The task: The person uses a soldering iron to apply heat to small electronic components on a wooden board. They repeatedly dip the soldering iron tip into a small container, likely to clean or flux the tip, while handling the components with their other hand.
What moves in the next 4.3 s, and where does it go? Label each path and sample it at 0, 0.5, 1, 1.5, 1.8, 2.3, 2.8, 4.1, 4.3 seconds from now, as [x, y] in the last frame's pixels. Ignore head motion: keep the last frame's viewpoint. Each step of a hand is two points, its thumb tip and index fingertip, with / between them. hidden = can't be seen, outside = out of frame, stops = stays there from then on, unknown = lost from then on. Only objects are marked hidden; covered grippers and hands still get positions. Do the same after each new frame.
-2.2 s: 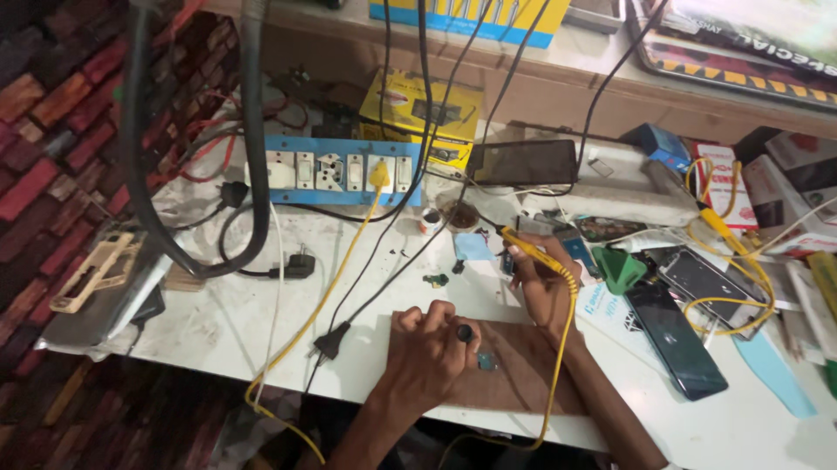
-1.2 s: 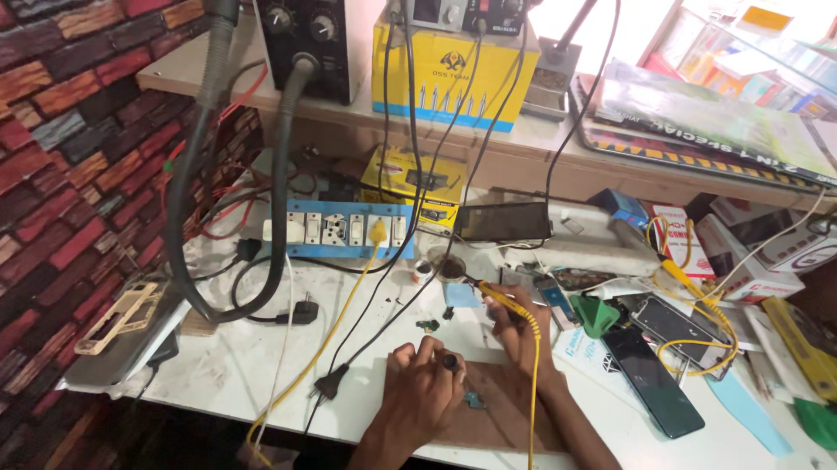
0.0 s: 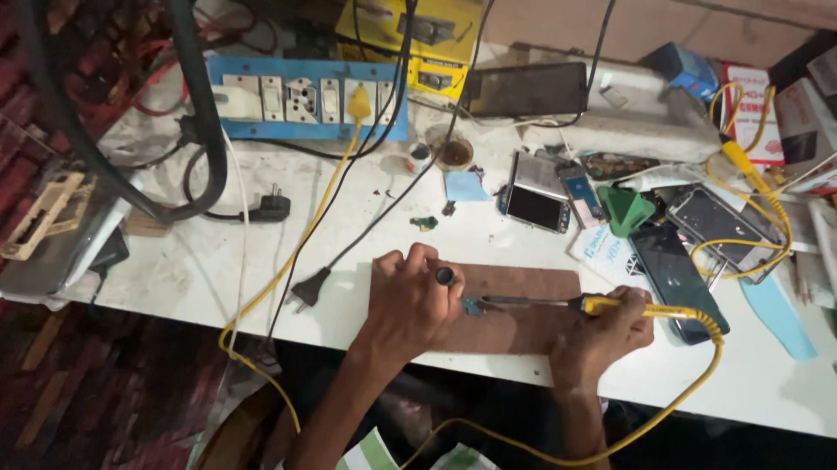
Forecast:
yellow soldering iron: [598, 304] [598, 301] [593, 303] [591, 303] [591, 302] [574, 302] [558, 280] [529, 255] [546, 268]
right hand: [635, 295]/[616, 302] [641, 288]/[617, 296] [632, 290]/[607, 302] [630, 290]/[609, 300] [626, 288]/[610, 298] [613, 278]/[591, 296] [542, 255]/[541, 270] [509, 252]/[540, 252] [521, 254]/[543, 256]

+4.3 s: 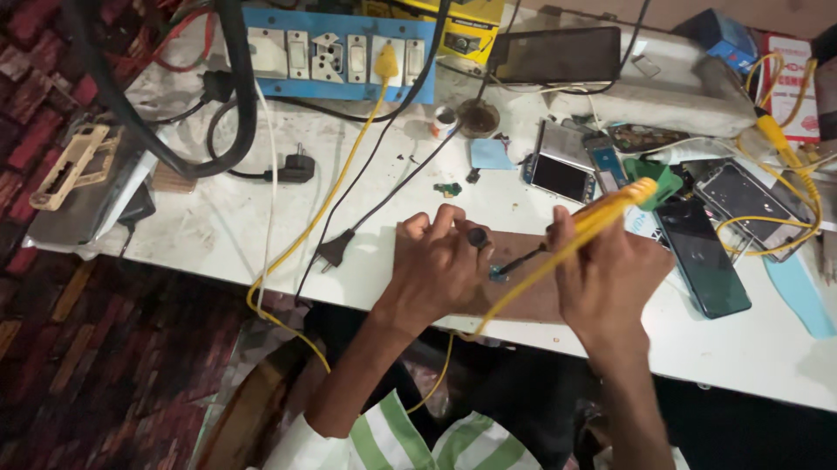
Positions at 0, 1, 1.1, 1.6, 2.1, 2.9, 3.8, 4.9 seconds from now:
yellow soldering iron: [579, 228] [577, 283] [586, 290] [652, 246] [550, 150] [533, 152] [622, 282] [612, 282]
right hand: [554, 214]/[576, 217] [592, 275]/[597, 285] [608, 282]/[607, 292] [684, 254]/[682, 255] [548, 150]/[548, 148] [532, 158]/[535, 149] [681, 284]/[660, 277] [670, 279]/[640, 284]

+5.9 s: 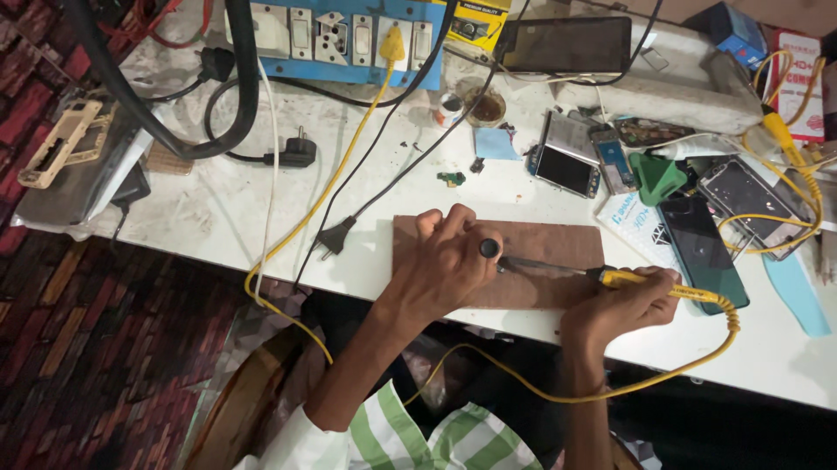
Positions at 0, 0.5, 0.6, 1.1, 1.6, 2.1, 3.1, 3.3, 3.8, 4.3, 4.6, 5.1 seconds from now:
yellow soldering iron: [616, 277] [613, 275] [615, 277] [616, 276] [618, 278] [620, 256] [618, 265] [619, 265] [615, 264] [612, 260] [608, 258] [581, 241]
small screwdriver with black cap: [489, 248] [488, 250] [492, 256] [479, 235] [478, 235] [479, 241] [487, 251] stops
right hand: [677, 280]/[648, 282] [672, 277]/[635, 281] [676, 278]/[639, 283] [681, 280]/[644, 278] [686, 280]/[647, 277] [674, 252]/[642, 258] [671, 260]/[646, 273] [672, 260]/[646, 276] [668, 254]/[638, 271] [676, 254]/[635, 263] [674, 240]/[631, 258] [615, 207]/[598, 235]

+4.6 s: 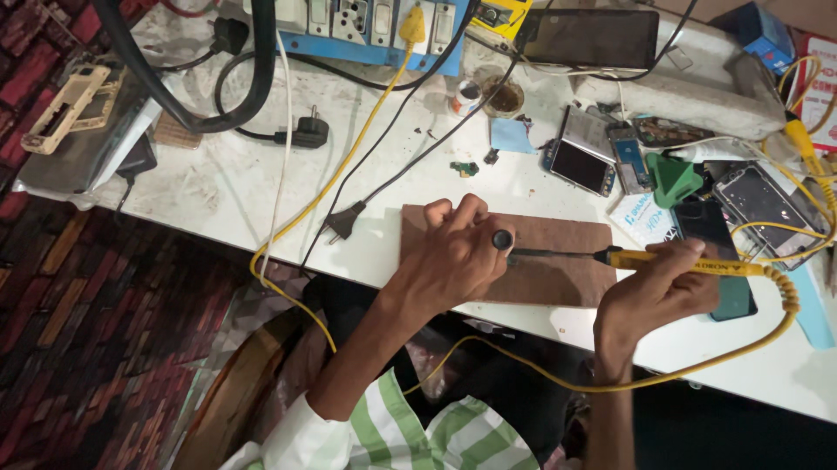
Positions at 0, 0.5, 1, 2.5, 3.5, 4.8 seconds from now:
yellow soldering iron: [626, 258] [604, 241] [598, 244] [595, 235] [611, 141] [554, 141]
right hand: [699, 243]/[650, 260] [644, 207]/[621, 235] [624, 213]/[617, 230] [605, 218]/[617, 224] [617, 154]/[622, 132] [551, 153]/[558, 127]

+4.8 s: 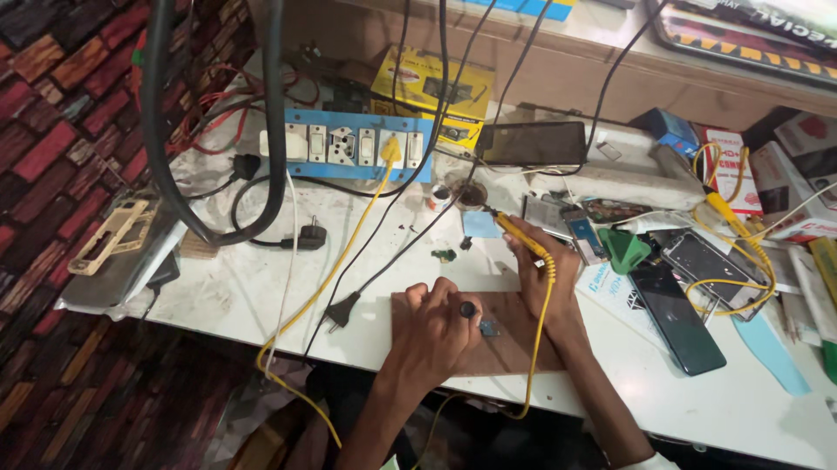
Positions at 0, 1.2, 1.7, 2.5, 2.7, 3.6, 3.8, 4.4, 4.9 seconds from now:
yellow soldering iron: [511, 228] [608, 280] [617, 351] [609, 337] [613, 341] [608, 335] [605, 334] [597, 334] [596, 333]
right hand: [511, 238]/[512, 218] [651, 282]/[624, 286] [659, 338]/[630, 346] [657, 321]/[632, 335] [646, 331]/[631, 338] [657, 323]/[624, 331] [651, 326]/[618, 332] [644, 324]/[618, 333] [640, 324]/[612, 333]

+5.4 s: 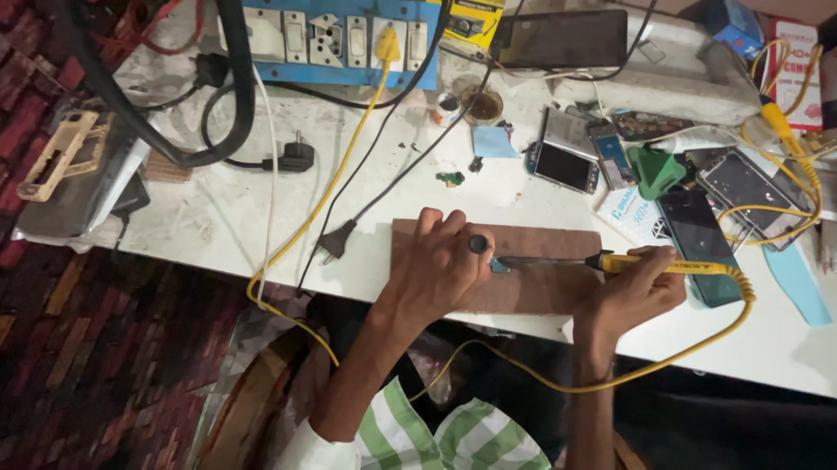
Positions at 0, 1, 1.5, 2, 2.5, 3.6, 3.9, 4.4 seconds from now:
yellow soldering iron: [617, 262] [577, 233] [577, 246] [573, 243] [590, 258] [574, 254] [637, 258] [593, 162]
right hand: [671, 248]/[630, 266] [582, 199]/[589, 216] [570, 230]/[581, 231] [581, 214]/[586, 235] [600, 242]/[612, 248] [575, 241]/[580, 249] [642, 266]/[659, 256] [599, 167]/[599, 153]

